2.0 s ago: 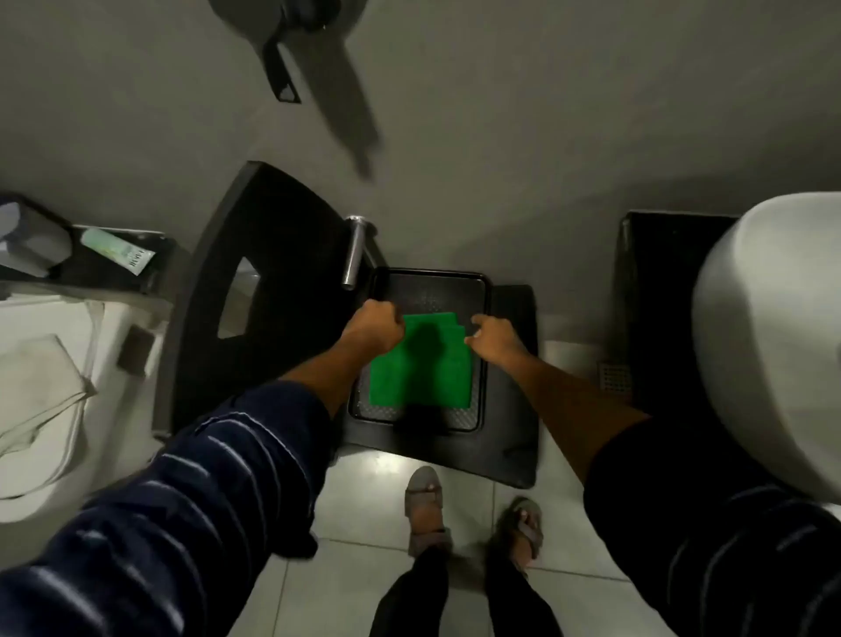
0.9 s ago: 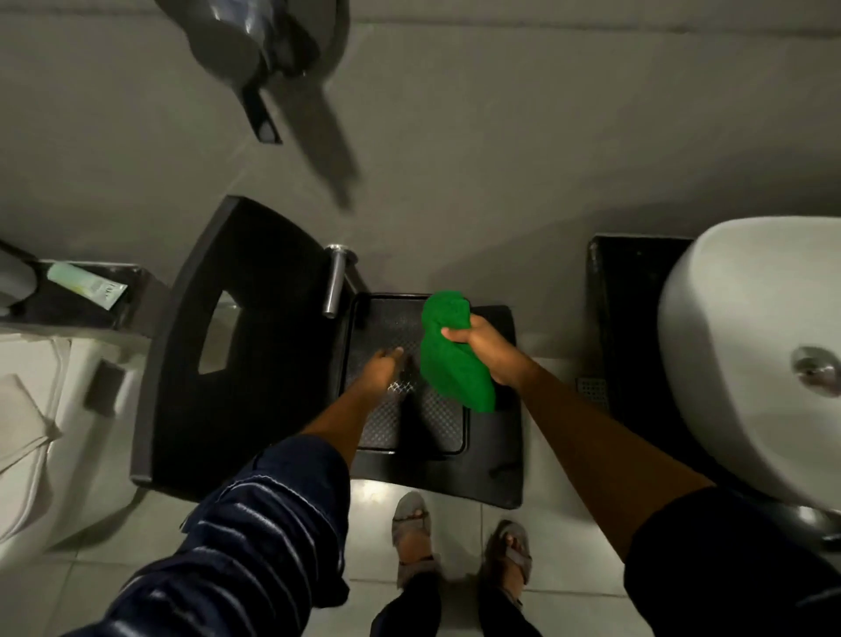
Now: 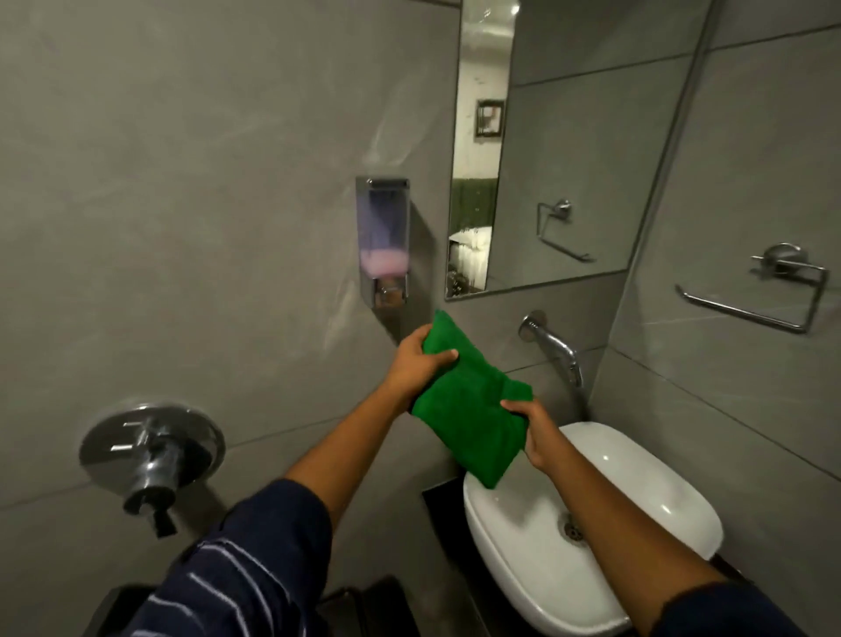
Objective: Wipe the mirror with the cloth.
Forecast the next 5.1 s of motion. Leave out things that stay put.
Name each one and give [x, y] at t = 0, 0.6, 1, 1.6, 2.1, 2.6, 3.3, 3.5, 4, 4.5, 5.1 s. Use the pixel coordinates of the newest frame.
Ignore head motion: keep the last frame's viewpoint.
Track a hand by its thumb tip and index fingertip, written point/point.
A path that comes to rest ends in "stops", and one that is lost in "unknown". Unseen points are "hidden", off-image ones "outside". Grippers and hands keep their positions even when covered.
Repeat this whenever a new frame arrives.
green cloth: [472, 402] [487, 316] [510, 278] [541, 236] [505, 229] [476, 265] [499, 107] [480, 230] [514, 88] [505, 90] outside
left hand: [454, 359]/[448, 336] [524, 264]/[533, 233] [558, 223]/[578, 197] [552, 154]/[560, 134] [448, 31]/outside [431, 36]/outside [426, 31]/outside [439, 6]/outside outside outside outside
right hand: [499, 409]/[493, 397] [488, 317]/[510, 277] [538, 277]/[503, 269] [544, 229]/[548, 221] [505, 239]/[495, 245] [442, 295]/[446, 283] [449, 141]/[473, 103] [447, 266]/[470, 234] [467, 106]/[485, 72] [460, 130]/[470, 89] outside

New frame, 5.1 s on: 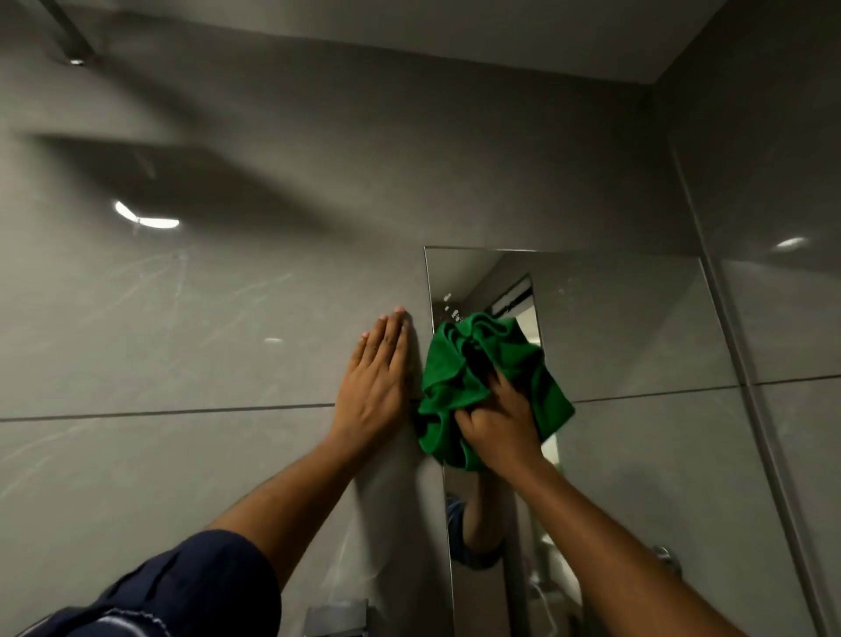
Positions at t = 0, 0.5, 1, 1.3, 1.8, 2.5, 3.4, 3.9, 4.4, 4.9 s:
green cloth: [489, 385] [476, 280] [567, 281] [651, 287] [582, 289] [679, 304] [778, 629] [763, 582] outside outside
left hand: [414, 365]/[401, 315] [399, 300]/[387, 259] [397, 305]/[389, 260] [417, 271]/[414, 232] [442, 250]/[432, 220] [546, 274]/[538, 250] [566, 281]/[549, 240] [612, 323]/[583, 279] [699, 490]/[672, 426] [586, 553]/[566, 484]
right hand: [450, 388]/[463, 349] [440, 285]/[463, 262] [559, 280]/[563, 301] [638, 286]/[643, 286] [588, 290]/[591, 289] [661, 297]/[665, 302] [750, 613]/[741, 618] [747, 558]/[733, 576] outside outside

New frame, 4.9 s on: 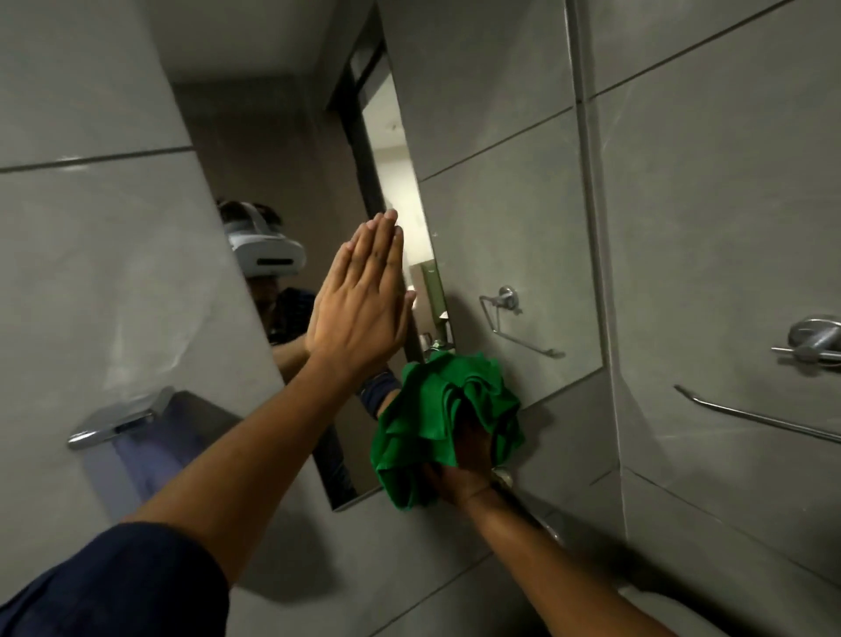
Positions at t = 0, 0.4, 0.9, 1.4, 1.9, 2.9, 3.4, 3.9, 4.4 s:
green cloth: [445, 424] [385, 443] [290, 198] [315, 286] [251, 6] [374, 347] [372, 219] [311, 23] [310, 271]
left hand: [408, 290]/[388, 229] [276, 290]/[234, 228] [147, 170]/[81, 92] [153, 171]/[99, 90] [150, 170]/[98, 87] [159, 173]/[101, 88] [152, 170]/[101, 88] [157, 175]/[109, 96] [158, 181]/[116, 107]
right hand: [402, 452]/[432, 416] [331, 482]/[357, 444] [225, 229]/[260, 164] [260, 311]/[275, 254] [204, 37]/[221, 12] [346, 389]/[347, 339] [379, 210]/[401, 165] [244, 13]/outside [266, 316]/[233, 260]

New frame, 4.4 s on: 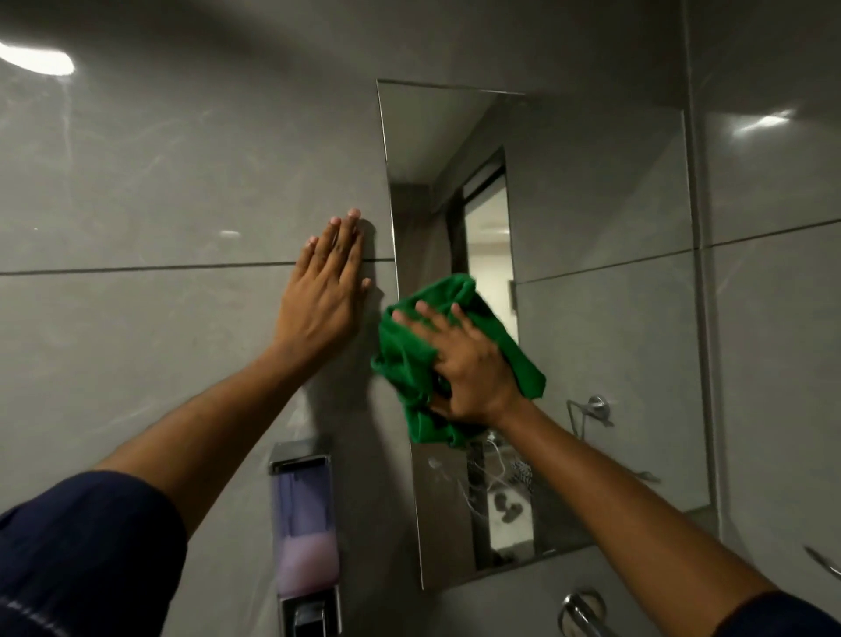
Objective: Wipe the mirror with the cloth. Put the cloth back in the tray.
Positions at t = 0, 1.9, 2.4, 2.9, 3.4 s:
green cloth: [452, 360] outside outside outside outside
left hand: [364, 279]/[351, 228] outside unknown
right hand: [410, 390]/[395, 342] outside outside outside outside

